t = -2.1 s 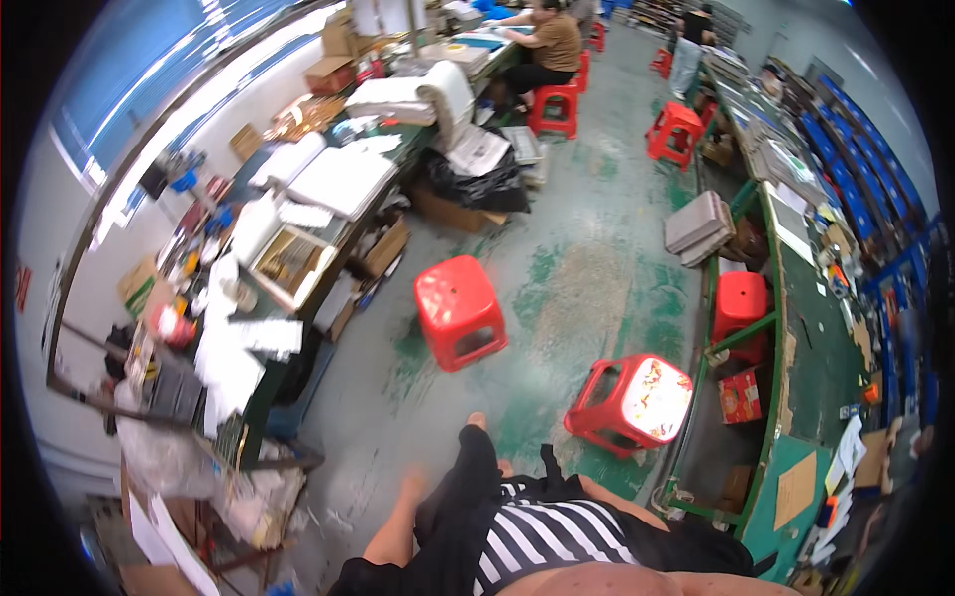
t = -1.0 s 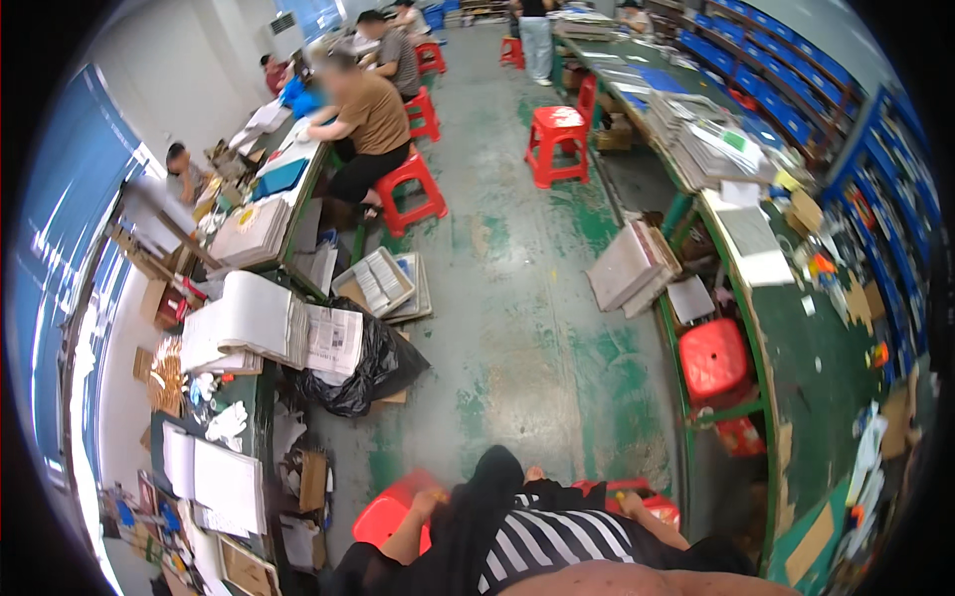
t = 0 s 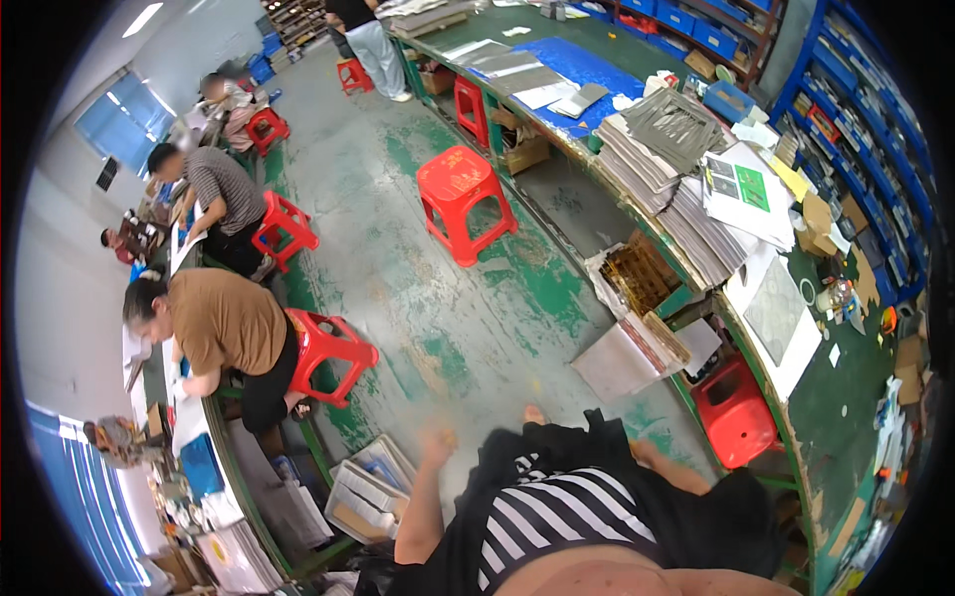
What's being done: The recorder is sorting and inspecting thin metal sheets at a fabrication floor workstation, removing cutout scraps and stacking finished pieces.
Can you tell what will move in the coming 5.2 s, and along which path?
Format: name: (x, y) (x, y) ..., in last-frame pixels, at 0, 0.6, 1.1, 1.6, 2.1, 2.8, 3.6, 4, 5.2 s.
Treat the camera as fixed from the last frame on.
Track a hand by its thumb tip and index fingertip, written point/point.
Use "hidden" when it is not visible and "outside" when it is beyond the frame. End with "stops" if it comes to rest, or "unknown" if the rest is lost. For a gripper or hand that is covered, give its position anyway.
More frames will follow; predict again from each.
etched thin metal sheet: hidden (502, 64) (502, 64) (502, 64) (502, 64) (502, 64) (500, 66) (493, 35) (520, 82)
left hand: (449, 437)/(452, 431) (396, 310)/(397, 316) (461, 141)/(464, 138) (497, 77)/(497, 75) (501, 86)/(507, 81) (498, 74)/(506, 73) (473, 75)/(480, 71) (460, 35)/(465, 34) (483, 83)/(490, 82)
right hand: (624, 443)/(630, 448) (549, 292)/(555, 299) (554, 194)/(555, 189) (530, 123)/(531, 115) (526, 129)/(525, 120) (547, 115)/(551, 109) (537, 113)/(540, 108) (540, 108)/(543, 103) (524, 85)/(540, 81)

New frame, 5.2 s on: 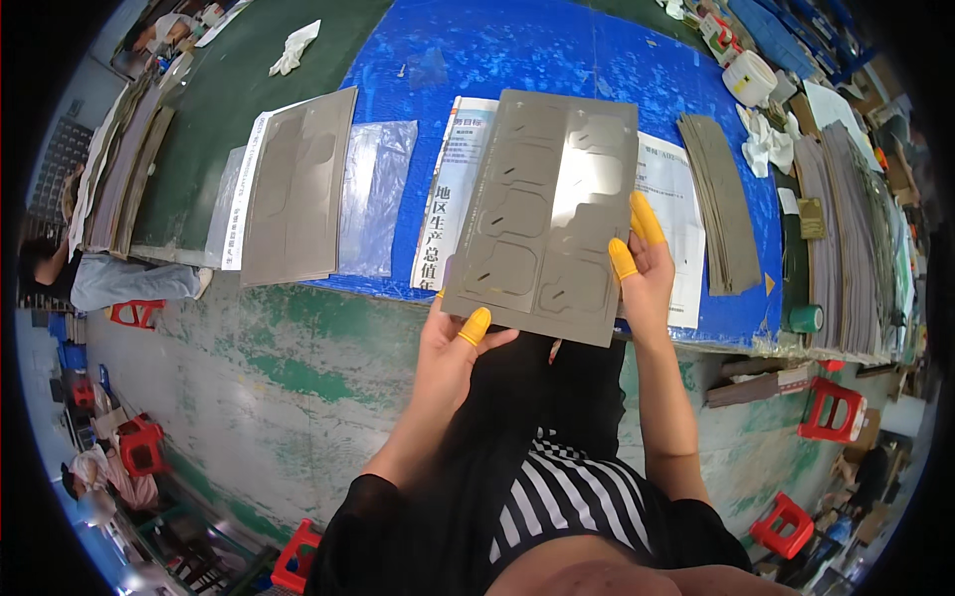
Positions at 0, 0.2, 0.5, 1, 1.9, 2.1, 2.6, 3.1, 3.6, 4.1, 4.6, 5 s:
etched thin metal sheet: (298, 186) (298, 186) (298, 186) (298, 186) (345, 197) (372, 205) (378, 212) (374, 207) (545, 210) (558, 215) stops
left hand: (484, 315)/(469, 272) (492, 312)/(455, 259) (491, 315)/(462, 266) (341, 267)/(300, 244) (225, 267)/(244, 238) (263, 276)/(278, 253) (298, 277)/(293, 257) (286, 276)/(282, 254) (572, 320)/(589, 300) (551, 295)/(553, 245) (488, 219)/(487, 188) (487, 240)/(493, 207)
right hand: (615, 244)/(636, 199) (607, 257)/(619, 216) (613, 259)/(618, 221) (613, 256)/(612, 219) (614, 258)/(612, 227) (615, 257)/(612, 225) (617, 256)/(613, 224) (614, 257)/(613, 227) (626, 250)/(642, 212) (628, 248)/(647, 210) (649, 275)/(643, 237) (690, 284)/(703, 247)

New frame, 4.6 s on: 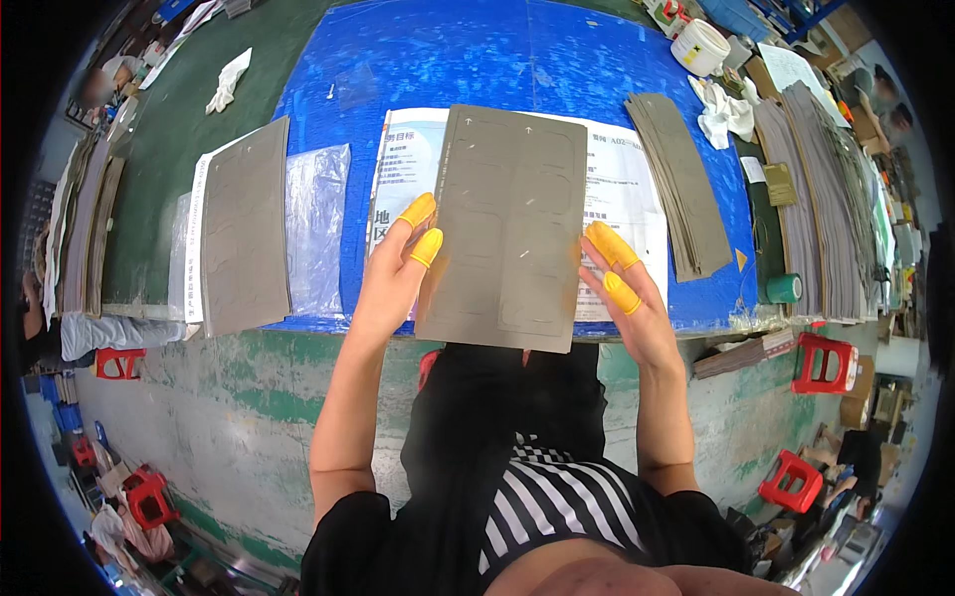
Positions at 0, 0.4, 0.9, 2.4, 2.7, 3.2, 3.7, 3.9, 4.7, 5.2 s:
small triangular scraper: (742, 259) (742, 259) (743, 258) (569, 142) (566, 147) (565, 142) (570, 141) (592, 129) hidden hidden
left hand: (432, 237)/(429, 204) (435, 258)/(437, 224) (437, 251)/(442, 228) (459, 271)/(458, 242) (458, 270)/(459, 243) (450, 267)/(458, 242) (451, 265)/(457, 241) (448, 267)/(455, 242) (455, 263)/(458, 241) (528, 336)/(543, 299)
right hand: (609, 274)/(600, 232) (655, 275)/(666, 234) (746, 263)/(754, 257) (581, 144)/(582, 136) (579, 148)/(582, 142) (577, 147)/(580, 142) (579, 143)/(581, 140) (596, 134)/(599, 127) (581, 140)/(581, 136) (621, 124)/(627, 115)

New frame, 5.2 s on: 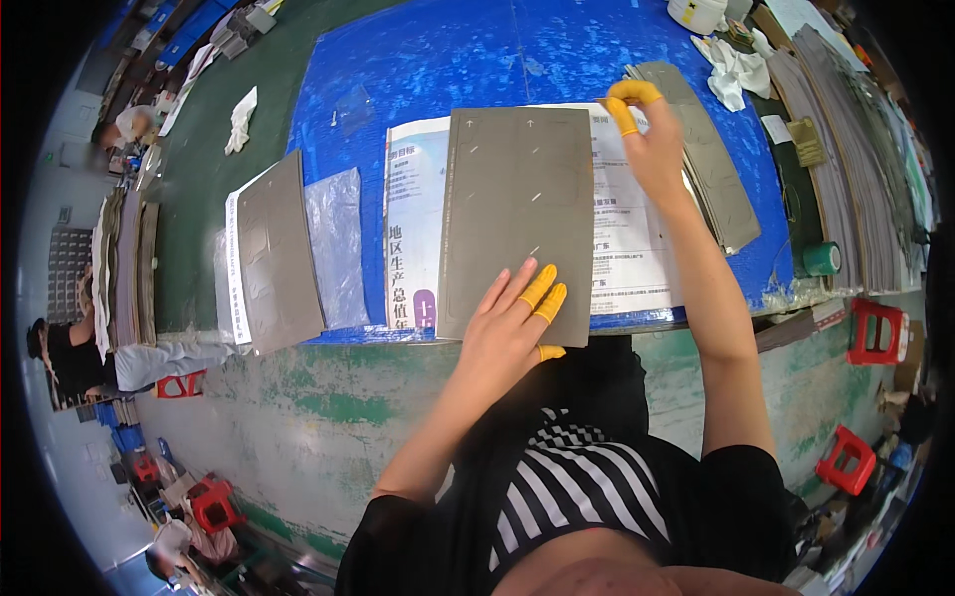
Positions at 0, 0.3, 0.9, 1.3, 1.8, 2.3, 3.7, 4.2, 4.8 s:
etched thin metal sheet: (518, 221) (513, 221) (368, 200) (368, 214) (560, 220) (546, 142) (540, 217) (561, 230) (546, 265)
left hand: (545, 334)/(555, 297) (540, 326)/(544, 289) (307, 314)/(314, 281) (295, 329)/(311, 298) (555, 332)/(545, 269) (490, 235)/(500, 205) (476, 232)/(493, 243) (513, 272)/(508, 271) (473, 201)/(481, 198)
right hand: (614, 104)/(619, 94) (747, 159)/(752, 146) (660, 198)/(650, 174) (546, 220)/(532, 199) (614, 196)/(595, 188) (639, 204)/(610, 182) (592, 211)/(583, 218) (650, 151)/(629, 168) (623, 180)/(595, 187)

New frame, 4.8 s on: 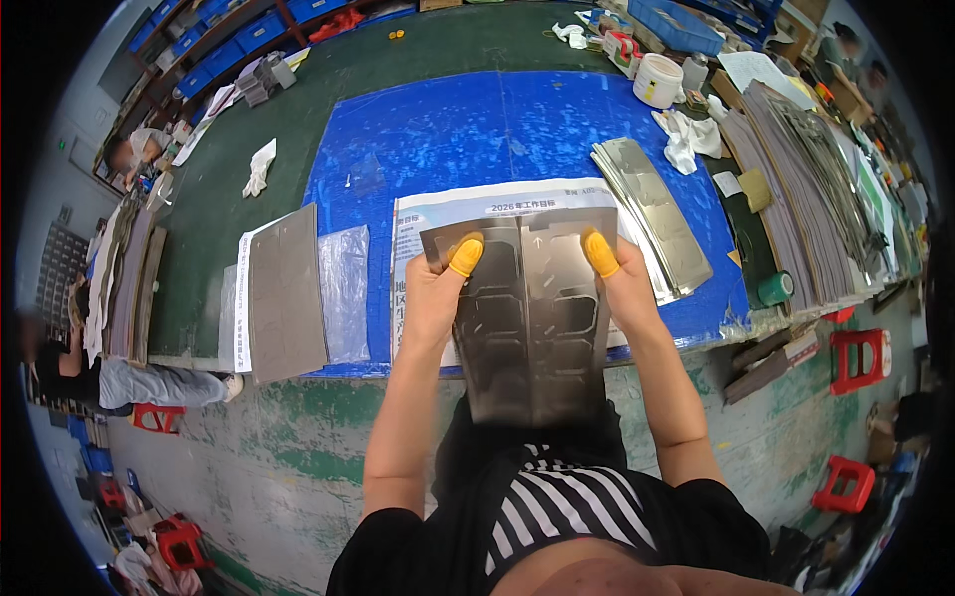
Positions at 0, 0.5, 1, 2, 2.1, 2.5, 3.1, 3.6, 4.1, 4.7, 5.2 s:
etched thin metal sheet: (527, 313) (544, 334) (543, 304) (528, 301) (533, 297) (524, 314) (533, 321) (535, 322) (541, 322) (535, 319) (530, 314)
left hand: (471, 250)/(476, 250) (490, 256)/(500, 253) (471, 243)/(488, 234) (480, 281)/(485, 275) (485, 276)/(491, 270) (477, 324)/(474, 323) (526, 397)/(535, 390) (532, 396)/(541, 388) (528, 398)/(541, 391) (515, 396)/(525, 386) (518, 393)/(529, 385)
right hand: (587, 233)/(566, 241) (563, 243)/(548, 261) (600, 220)/(587, 233) (619, 371)/(615, 397) (598, 394)/(594, 414) (596, 378)/(592, 383) (586, 393)/(588, 391) (598, 394)/(594, 385) (594, 396)/(591, 389) (583, 393)/(581, 392) (593, 408)/(589, 420)

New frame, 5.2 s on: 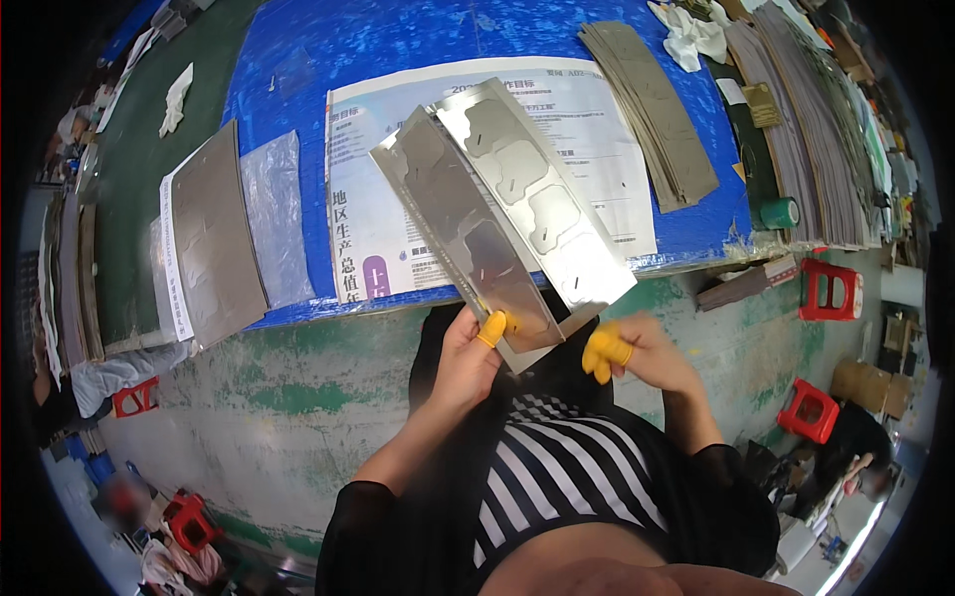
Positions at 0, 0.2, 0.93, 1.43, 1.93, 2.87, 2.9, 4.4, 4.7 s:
etched thin metal sheet: (504, 219) (505, 217) (519, 206) (520, 204) (522, 202) (490, 216) (497, 217) (483, 208) (476, 220)
left hand: (497, 318)/(508, 306) (509, 320)/(518, 302) (515, 355)/(507, 321) (516, 350)/(512, 315) (509, 343)/(503, 310) (489, 331)/(502, 303) (486, 329)/(502, 303) (455, 339)/(472, 332) (360, 278)/(357, 257)
right hand: (589, 336)/(582, 347) (548, 273)/(542, 252) (467, 349)/(447, 314) (465, 351)/(449, 317) (469, 343)/(458, 309) (559, 238)/(547, 217) (568, 232)/(555, 210) (496, 135)/(482, 136) (515, 186)/(512, 186)

